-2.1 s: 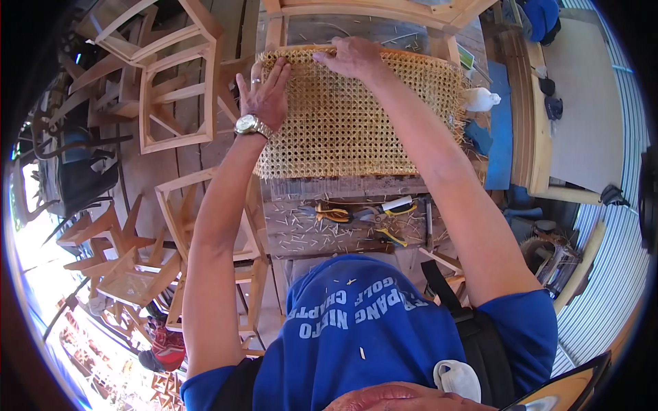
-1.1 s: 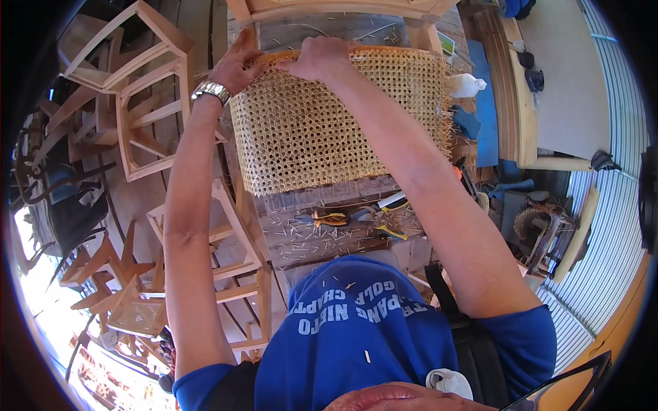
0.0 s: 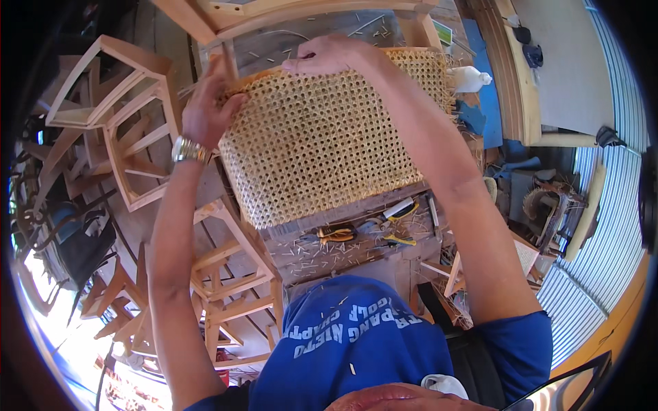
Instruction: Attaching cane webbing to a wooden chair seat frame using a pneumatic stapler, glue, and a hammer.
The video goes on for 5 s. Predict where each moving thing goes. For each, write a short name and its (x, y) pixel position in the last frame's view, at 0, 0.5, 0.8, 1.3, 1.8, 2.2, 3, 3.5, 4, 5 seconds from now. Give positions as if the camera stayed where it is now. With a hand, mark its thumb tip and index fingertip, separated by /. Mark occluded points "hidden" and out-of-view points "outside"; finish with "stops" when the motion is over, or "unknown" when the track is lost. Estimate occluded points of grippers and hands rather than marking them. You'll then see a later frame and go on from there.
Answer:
orange pneumatic stapler: (457, 183) (457, 183) (457, 183) (457, 183) (457, 183) (457, 183) (457, 172) (470, 181) (458, 215) (391, 205)
left hand: (246, 101)/(231, 83) (216, 107)/(214, 109) (218, 110)/(217, 110) (218, 109)/(220, 107) (259, 89)/(252, 72) (239, 86)/(231, 79) (246, 70)/(233, 59) (280, 101)/(263, 76) (324, 204)/(334, 184) (328, 210)/(337, 192)
right hand: (279, 66)/(304, 57) (283, 48)/(298, 64) (287, 87)/(302, 71) (287, 90)/(300, 65) (288, 84)/(298, 55) (258, 89)/(275, 58) (454, 194)/(460, 181) (463, 199)/(470, 192) (449, 234)/(449, 233) (379, 233)/(378, 231)

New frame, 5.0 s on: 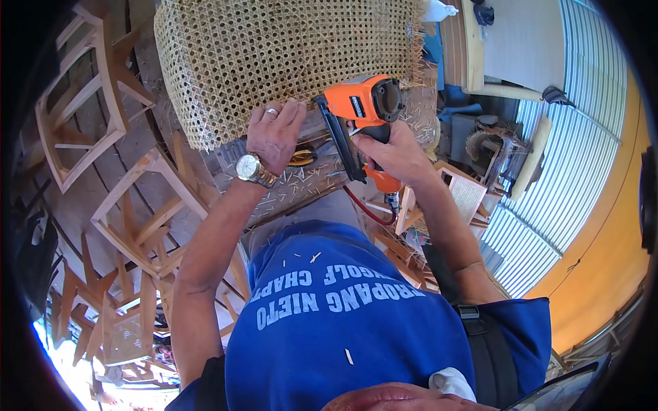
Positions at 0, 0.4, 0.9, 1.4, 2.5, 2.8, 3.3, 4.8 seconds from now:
orange pneumatic stapler: (364, 115) (356, 109) (354, 105) (364, 115) (340, 118) (321, 124) (307, 125) (289, 137)
left hand: (291, 125)/(302, 103) (296, 126)/(303, 107) (299, 127)/(305, 107) (262, 139)/(270, 113) (249, 139)/(258, 113) (240, 146)/(248, 119) (245, 146)/(252, 120) (221, 151)/(223, 131)
right hand: (357, 140)/(355, 139) (351, 138)/(354, 136) (359, 134)/(356, 123) (357, 144)/(360, 141) (334, 154)/(335, 142) (318, 157)/(318, 145) (311, 157)/(314, 145) (295, 174)/(294, 161)

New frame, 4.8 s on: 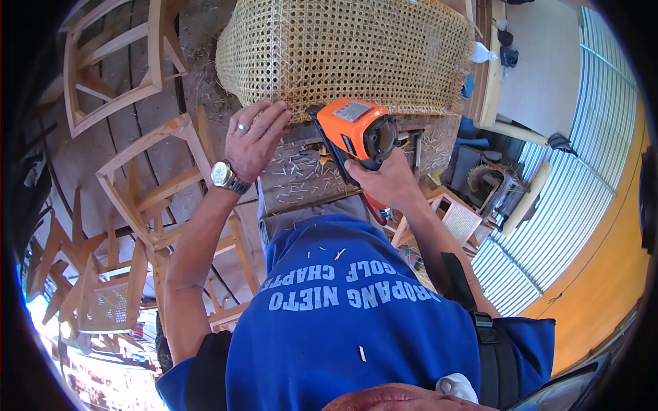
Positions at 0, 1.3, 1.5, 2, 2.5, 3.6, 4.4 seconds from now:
orange pneumatic stapler: (355, 134) (367, 121) (342, 128) (334, 133) (328, 117) (457, 164) (468, 124)
woven cane webbing sheet: (347, 58) (347, 55) (347, 53) (343, 57) (349, 51) (374, 57) (376, 58)
left hand: (276, 131)/(288, 112) (237, 106)/(250, 108) (224, 97)/(242, 94) (237, 105)/(245, 93) (280, 112)/(271, 93) (331, 130)/(324, 102) (418, 112)/(430, 97)
right hand: (351, 168)/(350, 156) (377, 156)/(369, 134) (367, 150)/(352, 123) (361, 147)/(340, 113) (356, 131)/(339, 111) (454, 177)/(455, 166) (480, 134)/(475, 114)

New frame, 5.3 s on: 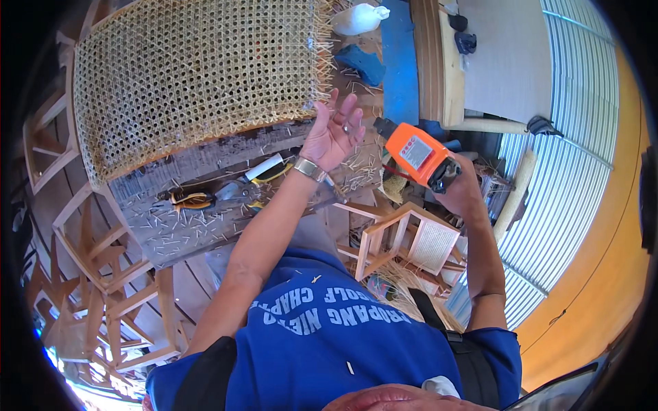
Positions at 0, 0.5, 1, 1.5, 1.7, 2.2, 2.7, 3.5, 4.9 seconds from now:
orange pneumatic stapler: (419, 156) (398, 102) (357, 71) (352, 70) (348, 65) (349, 66) (357, 47) (355, 49) (361, 75)
left hand: (315, 104)/(337, 92) (310, 83)/(336, 67) (322, 74)/(340, 67) (326, 71)/(347, 72) (328, 71)/(348, 73) (337, 73)/(347, 75) (331, 67)/(345, 59) (330, 65)/(341, 62) (330, 99)/(340, 95)
right hand: (422, 179)/(426, 154) (409, 128)/(405, 109) (380, 93)/(380, 80) (376, 93)/(380, 78) (374, 84)/(378, 71) (377, 85)/(377, 70) (380, 72)/(378, 54) (388, 71)/(387, 58) (385, 101)/(380, 86)

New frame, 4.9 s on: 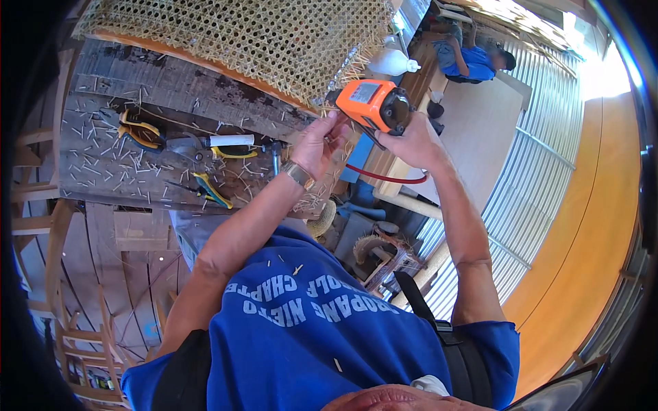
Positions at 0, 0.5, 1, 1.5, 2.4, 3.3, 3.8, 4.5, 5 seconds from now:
orange pneumatic stapler: (372, 107) (371, 104) (369, 112) (365, 115) (344, 209) (266, 200) (279, 197) (296, 175) (280, 200)
woven cane webbing sheet: (242, 27) (241, 29) (241, 32) (239, 34) outside outside (246, 13) outside outside
left hand: (331, 112)/(339, 115) (331, 108)/(340, 112) (332, 114)/(337, 116) (329, 114)/(334, 116) (325, 142)/(332, 109) unknown
right hand: (382, 138)/(381, 124) (383, 130)/(386, 122) (384, 141)/(385, 129) (378, 140)/(383, 129) (341, 221)/(346, 204) (266, 236)/(276, 197) (284, 225)/(288, 193) (298, 204)/(303, 175) (288, 228)/(291, 203)

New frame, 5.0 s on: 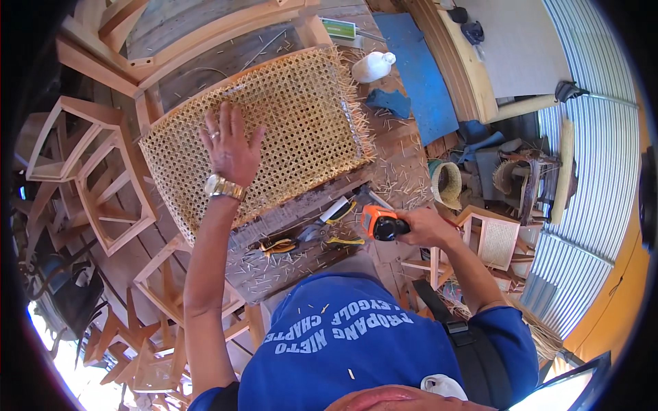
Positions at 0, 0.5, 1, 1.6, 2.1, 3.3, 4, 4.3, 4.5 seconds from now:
orange pneumatic stapler: (383, 224) (437, 163) (454, 130) (395, 164) (410, 158) (391, 46) (366, 35) (362, 34) (358, 37)
woven cane webbing sheet: (259, 142) (259, 142) (259, 142) (265, 141) (269, 133) (263, 141) stops
left hand: (262, 129)/(236, 105) (372, 93)/(330, 66) (363, 98)/(332, 64) (279, 69)/(266, 54) (305, 52)/(295, 35) (325, 63)/(333, 50) (284, 63)/(275, 63) (313, 62)/(297, 56) (317, 62)/(299, 56)
right hand: (399, 239)/(393, 219) (444, 184)/(441, 173) (461, 154)/(457, 143) (406, 171)/(398, 147) (421, 168)/(415, 146) (417, 43)/(388, 27) (389, 56)/(392, 44) (385, 49)/(394, 33) (383, 52)/(392, 37)

